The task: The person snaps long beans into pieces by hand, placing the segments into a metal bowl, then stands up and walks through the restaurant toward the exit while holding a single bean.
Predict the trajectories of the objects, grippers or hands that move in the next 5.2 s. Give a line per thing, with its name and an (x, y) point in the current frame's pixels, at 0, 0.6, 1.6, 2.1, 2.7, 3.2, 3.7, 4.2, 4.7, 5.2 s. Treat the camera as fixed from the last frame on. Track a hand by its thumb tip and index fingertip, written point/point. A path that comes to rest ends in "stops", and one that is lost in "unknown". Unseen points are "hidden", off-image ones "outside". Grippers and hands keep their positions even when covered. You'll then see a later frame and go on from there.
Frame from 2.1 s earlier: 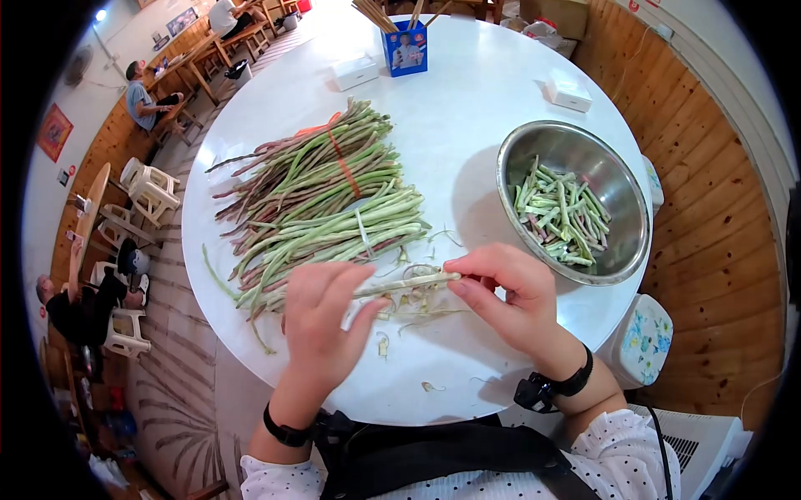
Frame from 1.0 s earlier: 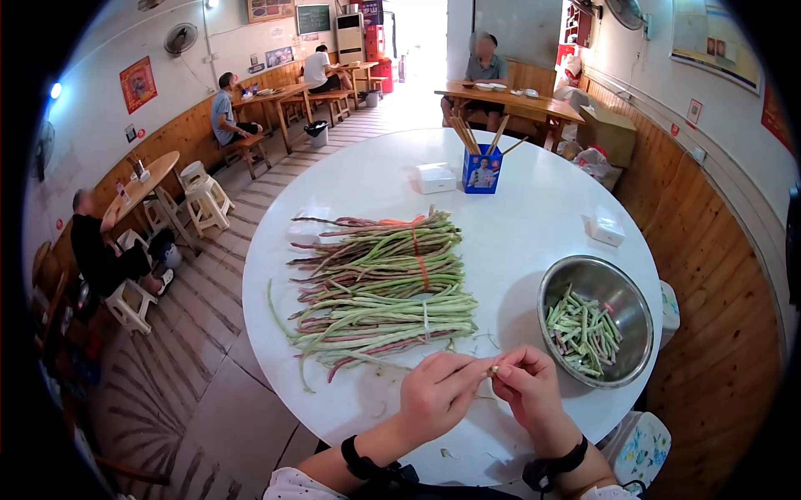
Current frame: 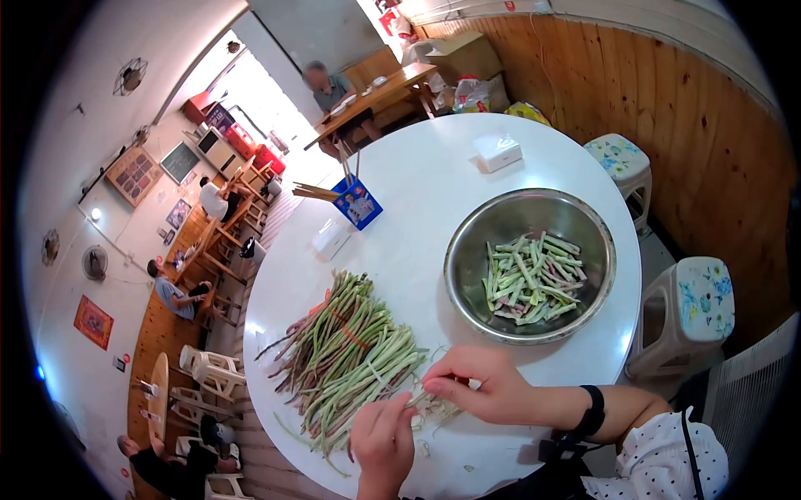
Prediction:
pale green long bean: (414, 400) (418, 407) (435, 404) (445, 444) (430, 454) (391, 449) (428, 455) (413, 423) (460, 431) (461, 402)
left hand: (411, 409)/(406, 397) (421, 410)/(412, 403) (428, 411)/(425, 400) (432, 415)/(430, 399) (416, 418)/(417, 405) (351, 412)/(352, 402) (411, 411)/(404, 418) (413, 417)/(416, 413) (425, 406)/(431, 404) (426, 379)/(436, 370)
right hand: (434, 391)/(432, 383) (436, 404)/(417, 394) (451, 382)/(442, 372) (441, 414)/(426, 388) (431, 419)/(433, 411) (435, 407)/(439, 398) (435, 430)/(430, 422) (446, 417)/(429, 401) (455, 403)/(445, 387) (451, 372)/(443, 352)

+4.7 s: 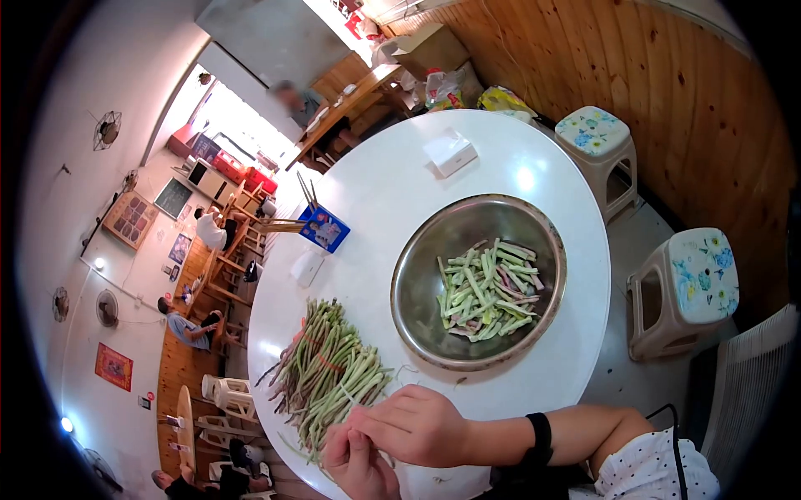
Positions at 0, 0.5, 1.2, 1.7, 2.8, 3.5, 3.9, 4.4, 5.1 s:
pale green long bean: (386, 457) (388, 431) (365, 448) (375, 437) (342, 427) (340, 438) (353, 428) (356, 415) (362, 396)
left hand: (357, 433)/(366, 430) (358, 409)/(368, 401) (351, 434)/(366, 435) (379, 438)/(387, 435) (318, 420)/(331, 414) (328, 427)/(325, 429) (330, 423)/(322, 417) (351, 440)/(352, 434) (348, 396)/(360, 385)
right hand: (376, 434)/(361, 421) (372, 406)/(362, 389) (368, 432)/(350, 413) (366, 436)/(362, 425) (368, 437)/(364, 426) (370, 446)/(380, 449) (367, 434)/(385, 434) (364, 437)/(381, 442) (370, 406)/(367, 404)

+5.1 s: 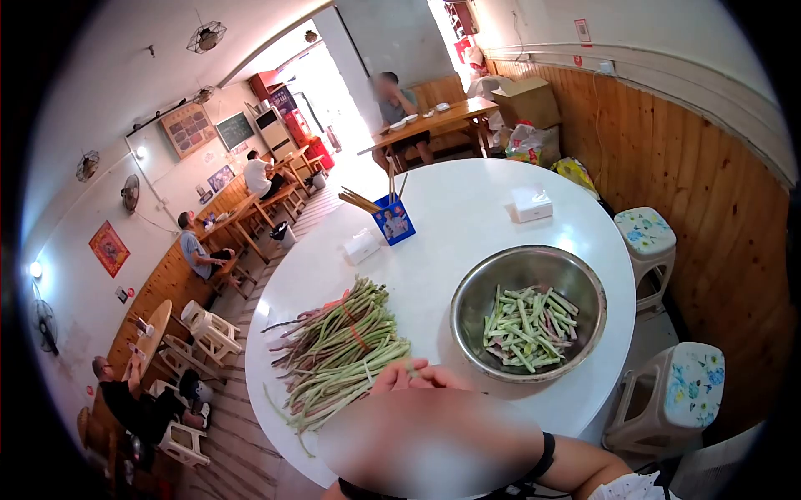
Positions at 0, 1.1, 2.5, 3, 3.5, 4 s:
pale green long bean: hidden hidden (113, 414) (100, 378) (123, 318) (162, 255)
left hand: (401, 367)/(415, 362) (314, 382)/(314, 377) (103, 433)/(104, 432) (99, 400)/(98, 397) (124, 334)/(126, 331) (165, 251)/(168, 252)
right hand: (418, 383)/(411, 382) (413, 391)/(408, 384) (103, 385)/(109, 393) (101, 360)/(103, 348) (119, 306)/(121, 305) (164, 248)/(164, 246)

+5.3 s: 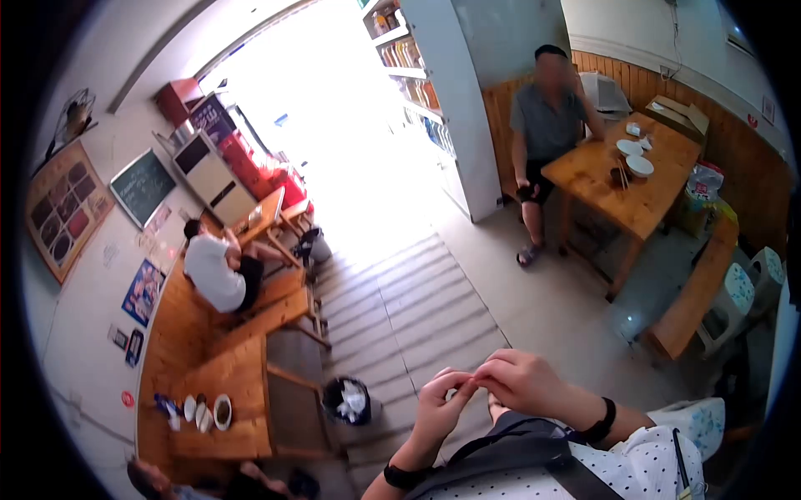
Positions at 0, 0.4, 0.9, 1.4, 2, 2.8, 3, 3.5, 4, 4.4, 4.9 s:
pale green long bean: hidden (397, 212) (346, 147) (360, 125) (332, 120) (319, 126) (318, 135) (296, 127) (289, 132) (289, 135) (281, 124)
left hand: (474, 383)/(476, 381) (389, 211)/(395, 210) (336, 142)/(338, 142) (342, 124)/(344, 125) (333, 120)/(329, 120) (320, 123)/(316, 129) (313, 132)/(312, 139) (301, 127)/(299, 128) (293, 131)/(291, 132) (288, 136)/(285, 136) (283, 124)/(284, 125)
right hand: (482, 384)/(483, 380) (392, 200)/(396, 199) (396, 141)/(394, 140) (390, 117)/(388, 119) (372, 109)/(371, 111) (349, 108)/(350, 109) (340, 113)/(341, 115) (329, 120)/(329, 121) (301, 125)/(302, 126) (285, 120)/(284, 122) (281, 123)/(281, 126)

